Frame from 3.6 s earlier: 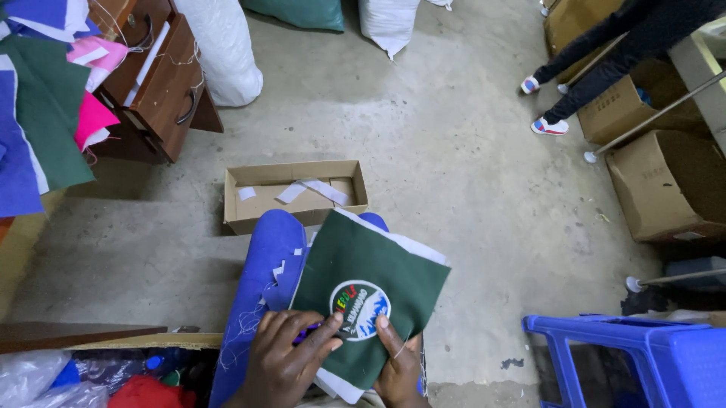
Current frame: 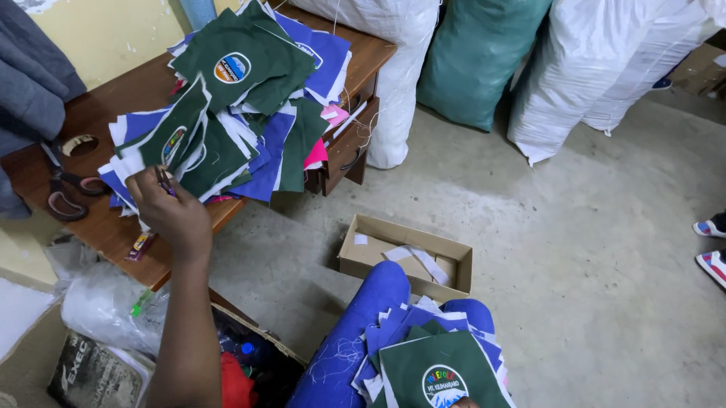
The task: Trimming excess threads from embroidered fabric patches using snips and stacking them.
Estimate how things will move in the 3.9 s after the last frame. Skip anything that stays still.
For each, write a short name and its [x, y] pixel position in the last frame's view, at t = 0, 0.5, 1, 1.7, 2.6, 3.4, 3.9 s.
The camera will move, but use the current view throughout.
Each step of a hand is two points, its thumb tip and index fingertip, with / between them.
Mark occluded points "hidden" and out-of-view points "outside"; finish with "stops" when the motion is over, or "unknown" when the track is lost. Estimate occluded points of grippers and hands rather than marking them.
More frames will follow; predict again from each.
purple thread snips: [165, 180] [215, 195] [160, 196] outside outside outside [426, 400]
green embroidered fabric patch: [172, 138] [207, 167] [201, 168] hidden hidden hidden hidden
green embroidered fabric patch: hidden hidden [443, 383] [446, 346] [451, 389] [445, 393] [440, 402]
left hand: [167, 181]/[166, 172] [219, 202]/[211, 189] [180, 185]/[176, 186] outside outside/[448, 400] outside outside/[445, 387]

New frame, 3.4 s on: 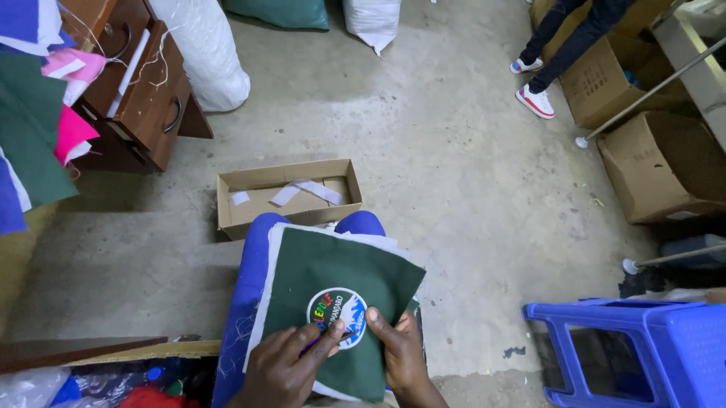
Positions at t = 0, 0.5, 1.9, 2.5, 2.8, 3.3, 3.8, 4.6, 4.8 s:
green embroidered fabric patch: [335, 308] [333, 319] [360, 287] [356, 281] [356, 281] [363, 283] stops
left hand: [329, 349]/[340, 325] [324, 336]/[328, 305] [336, 352]/[339, 323] [336, 348]/[336, 317] [331, 346]/[338, 321] [329, 350]/[331, 322] [331, 351]/[331, 323] [329, 347]/[330, 317] [328, 346]/[331, 313]
right hand: [371, 313]/[362, 301] [364, 327]/[357, 301] [398, 302]/[388, 296] [387, 304]/[382, 298] [383, 305]/[381, 295] [389, 311]/[382, 301] [386, 315]/[379, 307] [390, 320]/[383, 297] [389, 323]/[383, 297]

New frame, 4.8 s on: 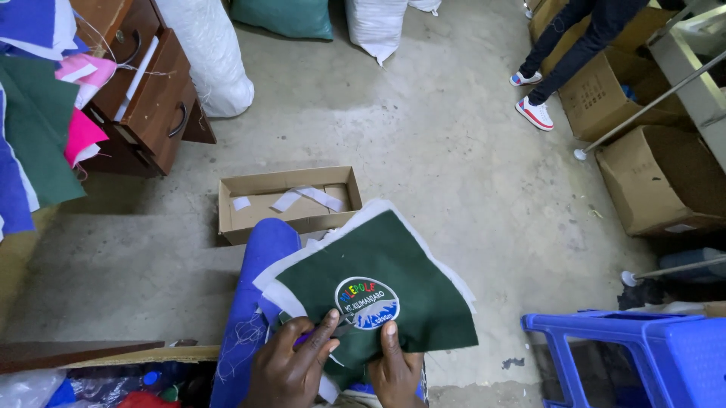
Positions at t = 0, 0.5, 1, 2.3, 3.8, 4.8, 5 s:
right hand: [391, 327]/[385, 303] [376, 324]/[374, 297] [382, 327]/[373, 304] [387, 321]/[376, 295] [369, 322]/[377, 299] [369, 321]/[370, 303] [371, 318]/[384, 293]

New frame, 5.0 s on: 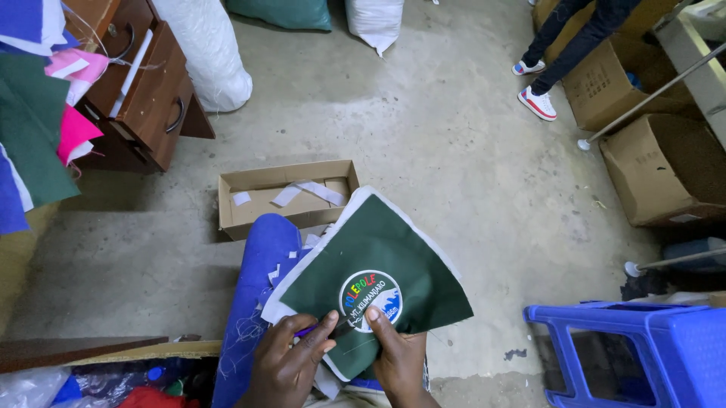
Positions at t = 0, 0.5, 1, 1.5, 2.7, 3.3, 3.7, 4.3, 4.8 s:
purple thread snips: [319, 330] [305, 330] [319, 330] [317, 332] [303, 327] [299, 326] [306, 317] stops
green embroidered fabric patch: [368, 284] [367, 286] [369, 288] [366, 287] [363, 293] [363, 299] [355, 304] stops
left hand: [332, 346]/[334, 318] [330, 343]/[331, 315] [334, 337]/[337, 318] [333, 344]/[338, 321] [323, 337]/[326, 310] [317, 334]/[323, 310] [309, 336]/[326, 311] stops
right hand: [371, 313]/[385, 287] [373, 314]/[375, 295] [373, 316]/[378, 292] [369, 315]/[367, 302] [369, 321]/[373, 299] [370, 324]/[371, 302] [367, 321]/[361, 298] [374, 314]/[368, 297] [372, 318]/[368, 297]

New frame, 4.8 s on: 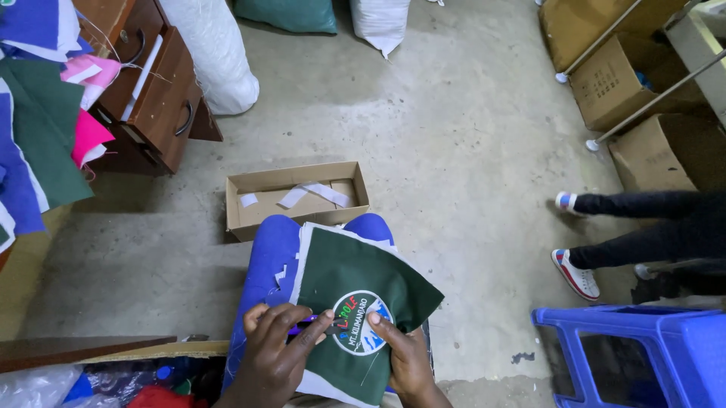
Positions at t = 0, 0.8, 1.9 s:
green embroidered fabric patch: [361, 309] [361, 310] [352, 323]
right hand: [375, 319]/[371, 298] [373, 319]/[378, 294] [367, 333]/[368, 304]

